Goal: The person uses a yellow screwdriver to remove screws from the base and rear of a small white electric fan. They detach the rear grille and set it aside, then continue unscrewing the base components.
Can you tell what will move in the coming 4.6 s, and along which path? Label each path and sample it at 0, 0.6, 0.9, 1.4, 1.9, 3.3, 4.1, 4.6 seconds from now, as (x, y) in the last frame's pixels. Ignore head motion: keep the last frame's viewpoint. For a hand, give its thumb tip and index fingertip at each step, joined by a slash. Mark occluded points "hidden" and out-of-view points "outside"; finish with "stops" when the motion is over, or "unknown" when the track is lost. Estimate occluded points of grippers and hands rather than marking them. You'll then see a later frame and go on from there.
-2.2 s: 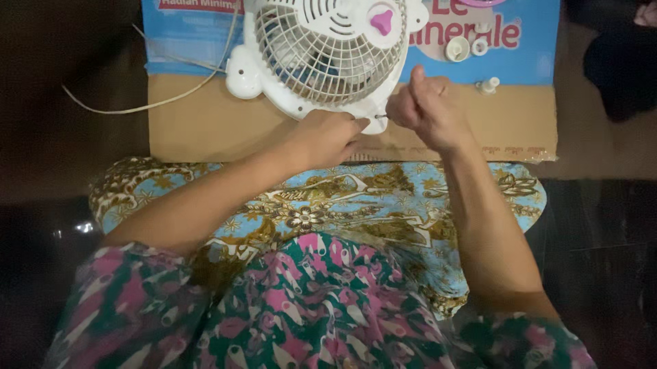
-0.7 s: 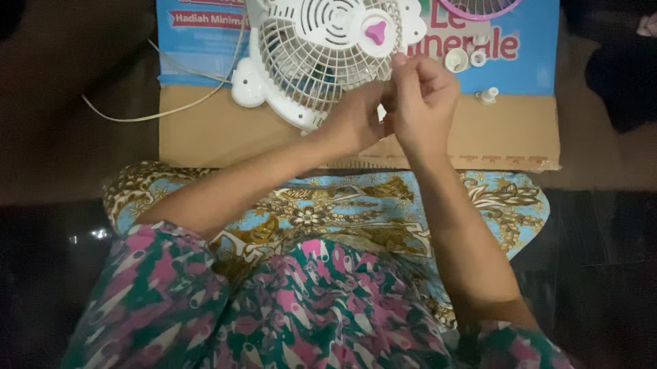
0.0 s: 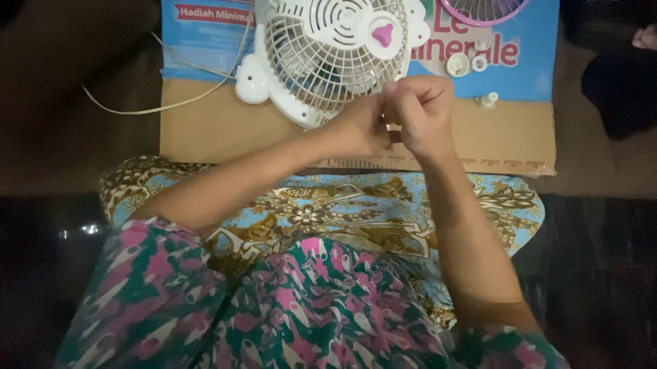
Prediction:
yellow screwdriver: (390, 116) (397, 107) (397, 112) (397, 112) (397, 119) (407, 117) stops
left hand: (392, 134)/(396, 120) (395, 124)/(407, 115) (400, 117)/(403, 102) (398, 122)/(395, 111) (398, 129)/(392, 112) (395, 124)/(394, 99) (395, 129)/(389, 110) (376, 100)/(371, 86)
right hand: (394, 77)/(397, 111) (401, 75)/(415, 105) (406, 65)/(404, 90) (411, 69)/(401, 92) (417, 66)/(407, 83) (391, 95)/(399, 108) (389, 110)/(414, 114) (406, 120)/(414, 102)

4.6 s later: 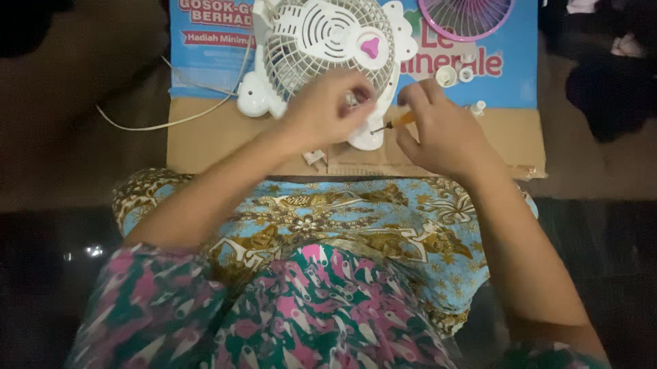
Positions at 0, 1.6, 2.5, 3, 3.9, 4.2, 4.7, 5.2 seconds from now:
yellow screwdriver: (401, 121) (448, 73) (408, 105) (409, 135) (380, 128) (376, 129) (372, 130) (363, 131)
small white electric fan: (326, 64) (326, 63) (327, 63) (324, 76) (314, 77) stops
left hand: (370, 105)/(366, 92) (333, 92)/(279, 29) (305, 66)/outside (307, 65)/(288, 9) (331, 184)/(343, 135) (330, 185)/(341, 136) (337, 187)/(341, 138) (324, 191)/(337, 138)
right hand: (401, 124)/(409, 107) (435, 83)/(432, 95) (372, 116)/(384, 114) (412, 139)/(406, 154) (391, 125)/(401, 116) (386, 126)/(395, 116) (373, 112)/(411, 128) (374, 136)/(379, 119)

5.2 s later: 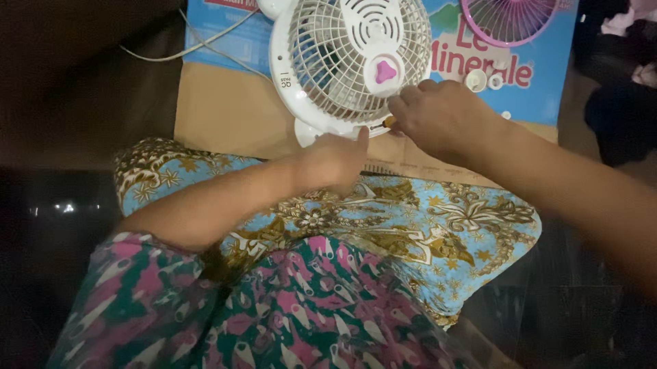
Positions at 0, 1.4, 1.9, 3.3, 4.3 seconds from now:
yellow screwdriver: (390, 122) (400, 105) (397, 110) (403, 100) (401, 113)
left hand: (339, 180)/(357, 127) (397, 120)/(398, 112) (396, 121)/(414, 104) (396, 121)/(396, 103) (398, 126)/(411, 106)
right hand: (401, 129)/(407, 111) (395, 109)/(419, 100) (412, 97)/(425, 94) (394, 106)/(417, 92) (406, 116)/(402, 103)

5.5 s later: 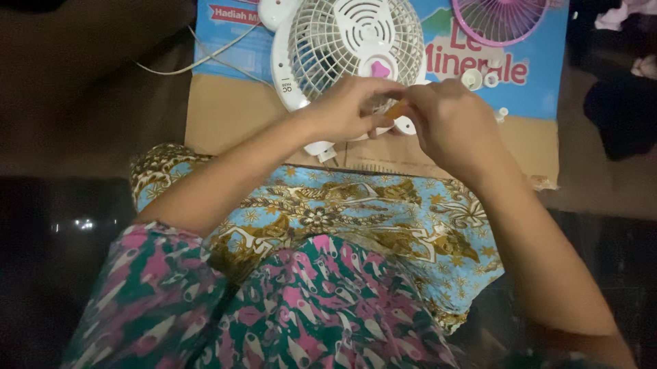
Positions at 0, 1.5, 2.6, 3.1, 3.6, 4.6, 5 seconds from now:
left hand: (394, 129)/(402, 102) (400, 131)/(387, 108) (399, 130)/(395, 101) (399, 135)/(398, 113) (397, 135)/(403, 112) (395, 132)/(400, 108) (395, 128)/(399, 109)
right hand: (406, 110)/(406, 103) (395, 107)/(420, 102) (393, 107)/(413, 100) (393, 109)/(409, 104) (398, 102)/(418, 104) (391, 116)/(405, 102) (390, 111)/(406, 98)

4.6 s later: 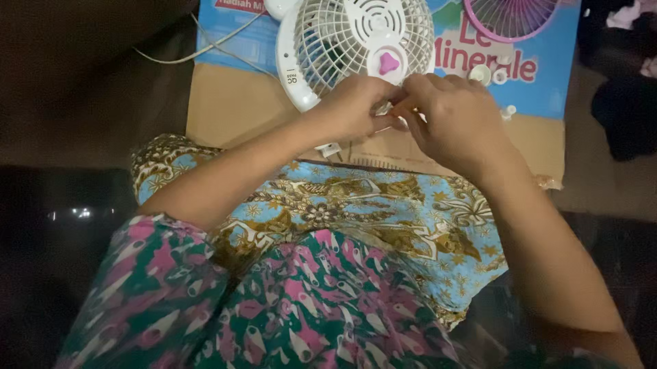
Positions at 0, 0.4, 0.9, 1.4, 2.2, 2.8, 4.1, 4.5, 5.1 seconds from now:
yellow screwdriver: (399, 108) (398, 108) (403, 107) (400, 108) (398, 111) (457, 101) (451, 113) (438, 126) (401, 136)
left hand: (400, 129)/(405, 104) (400, 125)/(404, 105) (399, 124)/(403, 103) (395, 128)/(401, 109) (395, 130)/(399, 110) (390, 80)/(394, 51) (335, 22)/outside (350, 57)/outside (347, 106)/outside
right hand: (396, 112)/(411, 98) (395, 108)/(411, 95) (398, 117)/(413, 98) (391, 122)/(416, 97) (391, 127)/(411, 96) (493, 97)/(488, 85) (421, 125)/(428, 131) (450, 130)/(431, 150) (405, 149)/(419, 139)

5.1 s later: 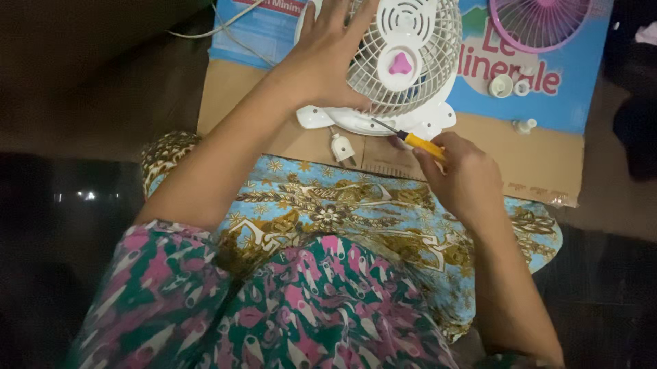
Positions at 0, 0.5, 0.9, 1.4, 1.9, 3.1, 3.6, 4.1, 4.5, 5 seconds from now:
yellow screwdriver: (415, 141) (412, 135) (405, 127) (387, 111) (396, 105) (400, 107) (397, 105) (397, 109) (403, 106) (415, 104)
left hand: (361, 108)/outside (361, 104)/outside (361, 103)/outside (364, 79)/(385, 12) (386, 121)/(394, 107) (391, 124)/(408, 105) (390, 128)/(400, 95) (394, 129)/(395, 98) (388, 121)/(398, 99) (395, 127)/(399, 100)
right hand: (419, 155)/(434, 146) (420, 146)/(432, 136) (409, 135)/(430, 116) (403, 110)/(390, 87) (400, 108)/(396, 74) (413, 111)/(412, 88) (409, 108)/(418, 92) (401, 93)/(421, 92) (411, 103)/(420, 89) (402, 106)/(420, 96)

